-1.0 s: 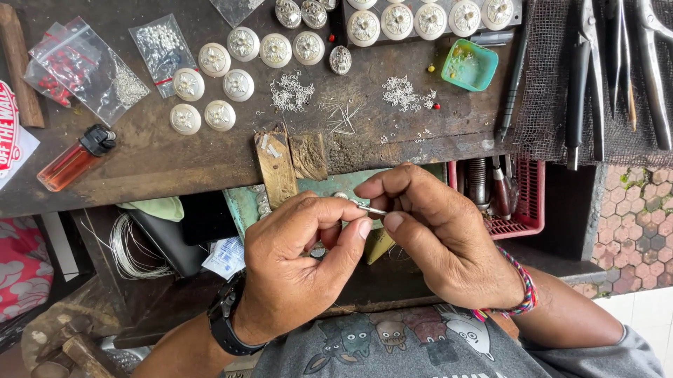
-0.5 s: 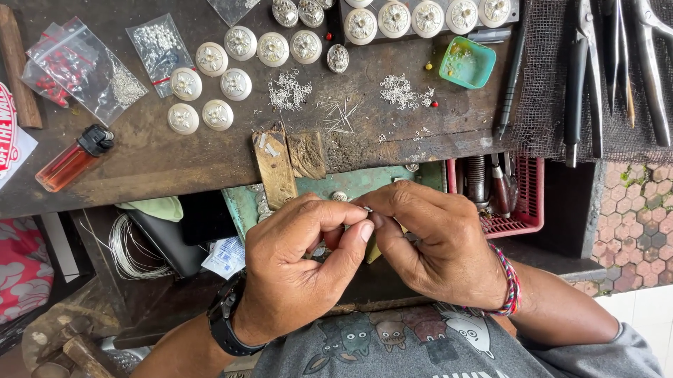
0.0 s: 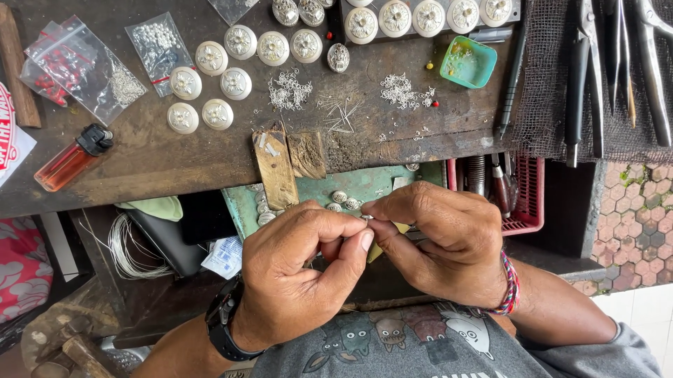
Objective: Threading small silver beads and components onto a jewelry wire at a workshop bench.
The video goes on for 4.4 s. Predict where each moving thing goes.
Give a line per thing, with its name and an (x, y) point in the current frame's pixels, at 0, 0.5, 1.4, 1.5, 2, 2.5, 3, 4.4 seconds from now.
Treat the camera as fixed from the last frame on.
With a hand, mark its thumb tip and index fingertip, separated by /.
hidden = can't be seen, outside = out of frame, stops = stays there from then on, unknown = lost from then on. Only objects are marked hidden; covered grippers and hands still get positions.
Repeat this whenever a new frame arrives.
right hand: (371, 219)/(377, 220) (358, 234)/(373, 226) (375, 218)/(375, 215) (371, 221)/(380, 219) (366, 229)/(380, 226) (380, 221)/(361, 220) (372, 222)/(372, 219) (375, 220)/(374, 218)

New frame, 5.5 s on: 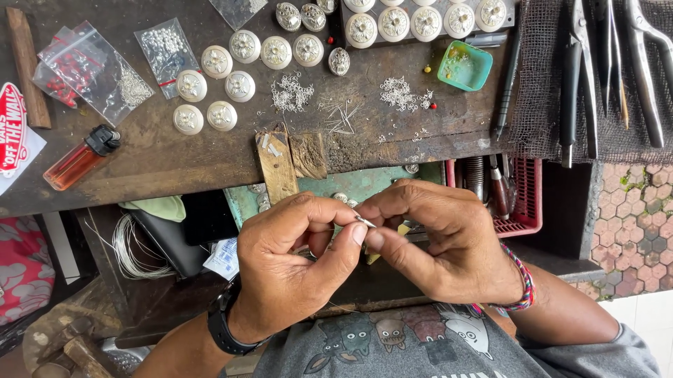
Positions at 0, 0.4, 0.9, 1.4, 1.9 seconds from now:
right hand: (367, 233)/(358, 221) (379, 218)/(365, 216) (374, 219)/(380, 220) (375, 232)/(357, 210) (384, 214)/(374, 209)

